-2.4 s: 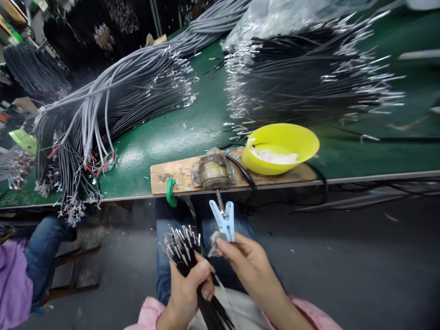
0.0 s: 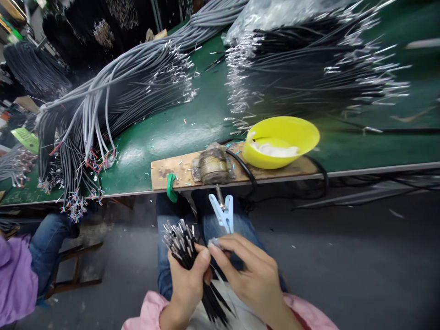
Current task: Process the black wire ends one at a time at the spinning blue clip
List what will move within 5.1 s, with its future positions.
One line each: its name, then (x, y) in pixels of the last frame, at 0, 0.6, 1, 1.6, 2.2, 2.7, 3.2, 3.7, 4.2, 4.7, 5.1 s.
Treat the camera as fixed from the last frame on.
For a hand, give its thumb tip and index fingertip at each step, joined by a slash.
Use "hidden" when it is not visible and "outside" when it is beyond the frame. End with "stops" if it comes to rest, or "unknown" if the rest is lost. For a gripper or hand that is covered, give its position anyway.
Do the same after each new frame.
bundle of short black wires: (189, 260) (188, 255) (190, 255) (205, 259) (199, 255) (198, 255) (195, 260) (193, 257) (191, 259) (193, 261) (183, 250)
left hand: (208, 244)/(204, 265) (211, 253)/(208, 256) (222, 261)/(211, 254) (236, 272)/(223, 282) (221, 253)/(216, 263) (227, 251)/(216, 263) (223, 255)/(214, 263) (221, 249)/(213, 265) (205, 253)/(201, 256) (216, 267)/(211, 265) (215, 257)/(210, 253)
right hand: (212, 242)/(212, 253) (213, 244)/(214, 257) (225, 218)/(229, 231) (232, 257)/(242, 259) (233, 260)/(216, 248) (232, 252)/(223, 253) (218, 241)/(230, 251) (221, 250)/(221, 259) (221, 244)/(225, 254) (226, 256)/(222, 267) (228, 193)/(207, 212)

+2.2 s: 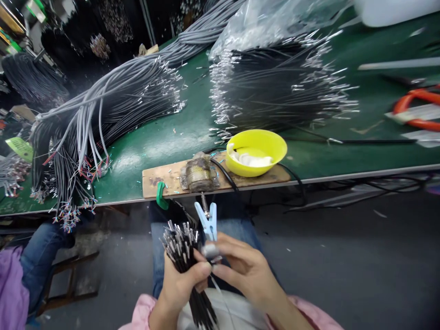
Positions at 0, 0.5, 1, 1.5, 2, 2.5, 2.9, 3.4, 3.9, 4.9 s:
bundle of short black wires: (187, 264) (185, 263) (182, 269) (181, 265) (180, 268) (182, 270) (172, 259) (175, 249) (180, 259) (190, 293)
left hand: (207, 261)/(205, 271) (211, 259)/(203, 272) (207, 263)/(201, 271) (206, 258)/(200, 274) (193, 261)/(191, 265) (203, 275)/(201, 273) (201, 265)/(198, 261) (206, 252)/(206, 250) (203, 261)/(201, 263) (213, 291)/(205, 285)
right hand: (215, 268)/(203, 256) (216, 260)/(210, 261) (205, 249)/(217, 258) (206, 258)/(208, 267) (207, 252)/(212, 262) (210, 264)/(209, 275) (211, 203)/(193, 221) (207, 199)/(199, 222) (213, 229)/(214, 246) (201, 264)/(201, 279)

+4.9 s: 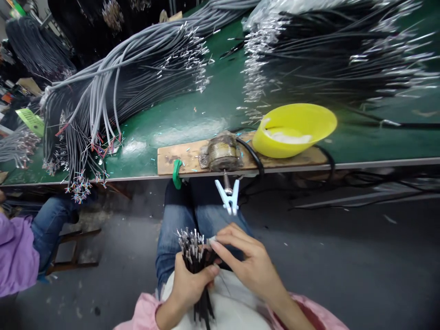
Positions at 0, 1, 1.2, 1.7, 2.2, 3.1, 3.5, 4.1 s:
bundle of short black wires: (196, 263) (191, 263) (191, 264) (199, 266) (209, 268) (201, 259) (195, 231) (196, 233)
left hand: (220, 263)/(211, 258) (211, 261)/(205, 250) (205, 255)/(208, 252) (219, 264)/(217, 269) (230, 265)/(221, 270) (223, 245)/(216, 263) (221, 226)/(208, 243) (226, 226)/(207, 243)
right hand: (212, 238)/(211, 251) (211, 239)/(210, 251) (211, 239)/(210, 250) (212, 236)/(209, 244) (228, 258)/(215, 243) (220, 235)/(225, 256) (218, 216)/(217, 233) (232, 223)/(226, 229)

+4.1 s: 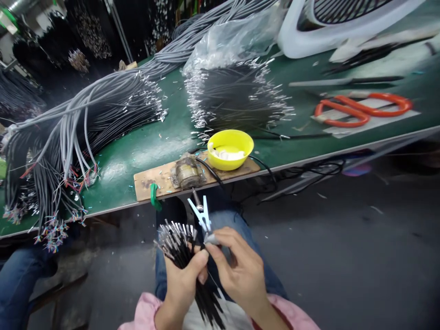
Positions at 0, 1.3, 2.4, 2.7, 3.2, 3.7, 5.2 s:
bundle of short black wires: (184, 260) (171, 251) (181, 257) (184, 260) (186, 260) (185, 259) (174, 250)
left hand: (208, 246)/(197, 268) (201, 244)/(197, 248) (202, 248)/(201, 244) (209, 256)/(207, 259) (200, 248)/(203, 262) (207, 250)/(204, 256) (206, 245)/(204, 244)
right hand: (213, 241)/(209, 249) (194, 197)/(200, 218) (219, 225)/(222, 236) (198, 246)/(199, 250) (205, 239)/(206, 255) (210, 232)/(217, 248) (203, 193)/(187, 206)

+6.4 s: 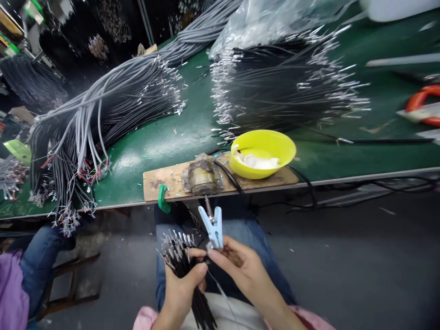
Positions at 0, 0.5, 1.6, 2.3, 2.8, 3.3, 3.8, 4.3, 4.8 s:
bundle of short black wires: (184, 268) (196, 270) (166, 265) (197, 279) (190, 268) (190, 265) (191, 264) (188, 260) (182, 257)
left hand: (207, 262)/(204, 255) (214, 276)/(203, 267) (143, 235)/(147, 242) (219, 277)/(217, 270) (215, 261)/(205, 260) (208, 261)/(210, 269) (218, 258)/(207, 272) (212, 267)/(210, 272) (216, 269)/(212, 270)
right hand: (206, 248)/(209, 252) (200, 255)/(203, 265) (225, 254)/(221, 260) (207, 265)/(209, 272) (211, 247)/(215, 266) (208, 247)/(206, 257) (211, 245)/(219, 261) (222, 256)/(211, 258) (213, 227)/(219, 241)

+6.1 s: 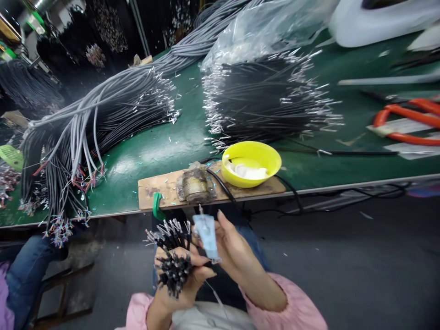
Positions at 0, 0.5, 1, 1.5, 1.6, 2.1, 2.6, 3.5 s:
bundle of short black wires: (173, 263) (184, 273) (181, 283) (181, 286) (183, 286) (186, 285) (192, 289) (174, 286)
single short black wire: hidden hidden hidden hidden hidden hidden (222, 272) (231, 280)
left hand: (192, 256)/(194, 242) (211, 279)/(217, 273) (203, 287)/(201, 283) (201, 285)/(196, 287) (205, 285)/(194, 277) (207, 278)/(206, 288) (217, 282)/(215, 293) (188, 262)/(192, 278)
right hand: (216, 213)/(198, 230) (217, 264)/(218, 272) (204, 277)/(212, 293) (206, 264)/(211, 290) (207, 263)/(216, 294) (212, 262)/(216, 292) (227, 245)/(227, 260) (226, 249)/(230, 267)

